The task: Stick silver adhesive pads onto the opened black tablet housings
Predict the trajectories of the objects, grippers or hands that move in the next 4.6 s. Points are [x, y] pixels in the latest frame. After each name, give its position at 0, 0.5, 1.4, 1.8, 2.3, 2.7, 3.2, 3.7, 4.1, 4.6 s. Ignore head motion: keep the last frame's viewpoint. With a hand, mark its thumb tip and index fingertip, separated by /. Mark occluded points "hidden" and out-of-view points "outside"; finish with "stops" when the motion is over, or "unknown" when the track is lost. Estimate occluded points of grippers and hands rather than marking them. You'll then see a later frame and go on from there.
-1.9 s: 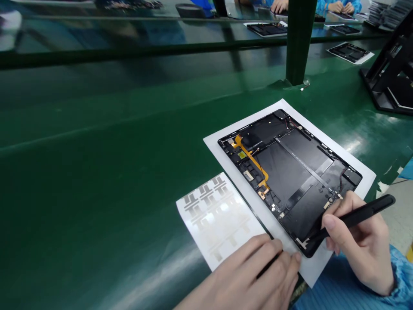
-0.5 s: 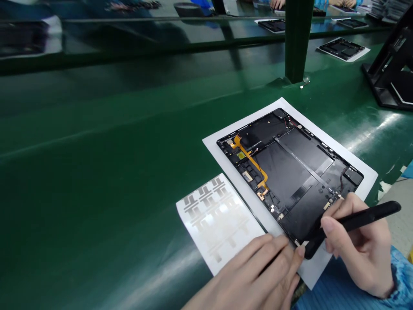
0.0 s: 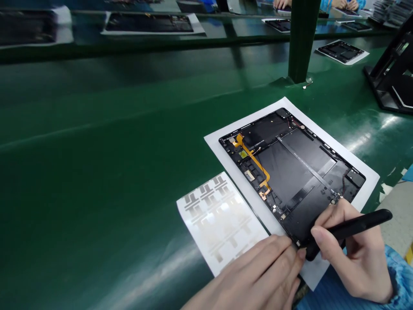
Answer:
black tweezers: [350, 227] [350, 221] [347, 221] [361, 242] [363, 239] [357, 224] [350, 227] [341, 228] [349, 213] [366, 227]
right hand: [313, 228]/[323, 251] [316, 222]/[330, 252] [317, 219]/[329, 248] [315, 239]/[329, 259] [324, 248]/[336, 260] [327, 246]/[334, 246] [322, 248]/[330, 245] [313, 246]/[325, 248] [321, 230]/[333, 235] [339, 245]/[349, 251]

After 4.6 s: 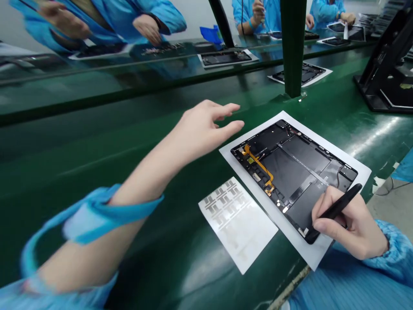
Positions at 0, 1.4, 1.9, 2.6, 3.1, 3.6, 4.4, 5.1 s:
black tweezers: [336, 208] hidden hidden [318, 193] [326, 178] [301, 124] [241, 101] [209, 89]
black tablet housing on white liner: [294, 177] [213, 106] [138, 117] [94, 120] [96, 127] stops
black tablet housing on white liner: [303, 75] [303, 75] [303, 75] [303, 75] [303, 75] [303, 75] [248, 86] [245, 84]
left hand: [242, 118]/[235, 111] [141, 88]/[141, 90] [19, 135]/outside [182, 128]/[175, 119] [195, 143]/[190, 132] [197, 136]/[190, 129] [205, 119]/[203, 117] [207, 115]/[202, 120]

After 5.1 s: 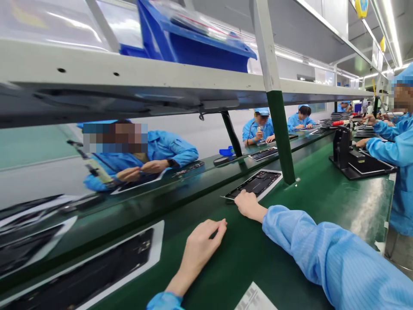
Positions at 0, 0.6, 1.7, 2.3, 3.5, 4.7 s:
black tweezers: [230, 199] hidden outside [265, 279] [333, 285] [352, 290]
black tablet housing on white liner: [255, 185] [258, 231] [301, 262] stops
left hand: [231, 222]/[225, 228] outside/[256, 306] outside/[265, 279] outside/[270, 293] outside outside
right hand: [235, 206]/[237, 199] [293, 237]/[288, 240] outside [255, 305]/[259, 306] [316, 304]/[326, 308] [325, 298]/outside

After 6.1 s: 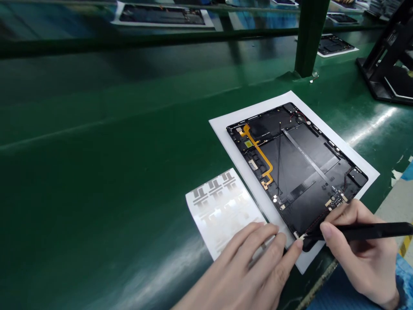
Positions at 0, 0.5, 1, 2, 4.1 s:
black tweezers: [361, 232] [354, 224] [358, 222] [360, 236] [338, 203]
black tablet housing on white liner: [297, 171] [297, 171] [297, 171] [297, 171] [335, 186]
right hand: [322, 222]/[332, 242] [312, 225]/[325, 245] [320, 218]/[336, 243] [312, 241]/[326, 254] [316, 208]/[322, 214]

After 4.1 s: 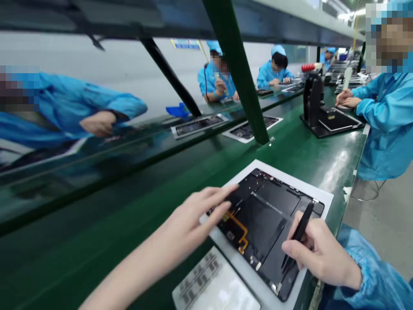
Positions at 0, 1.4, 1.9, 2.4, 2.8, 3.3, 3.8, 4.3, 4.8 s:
black tweezers: [297, 235] hidden [295, 240] [269, 253] [202, 227] [199, 231] [202, 230] stops
black tablet housing on white liner: [268, 226] outside [8, 223] [18, 237] hidden hidden hidden hidden hidden
black tablet housing on white liner: [252, 129] [252, 129] [252, 129] [252, 129] [252, 129] [252, 129] [252, 129] [252, 129] [200, 159]
left hand: [227, 210]/[235, 195] outside/[4, 221] unknown

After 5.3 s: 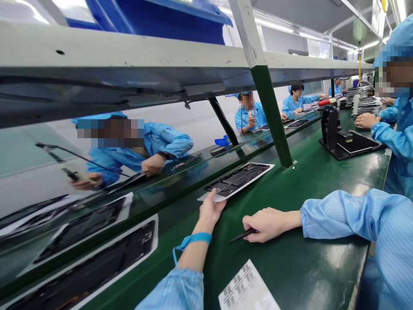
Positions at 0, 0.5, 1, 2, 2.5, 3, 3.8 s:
black tweezers: [243, 235] hidden hidden [255, 263] [258, 261] [256, 263] [342, 253]
black tablet housing on white liner: [243, 187] [245, 198] [264, 210] [299, 232] stops
small silver adhesive pad: hidden hidden hidden hidden hidden outside [311, 283]
right hand: [245, 238]/[247, 231] [271, 190]/[273, 197] unknown

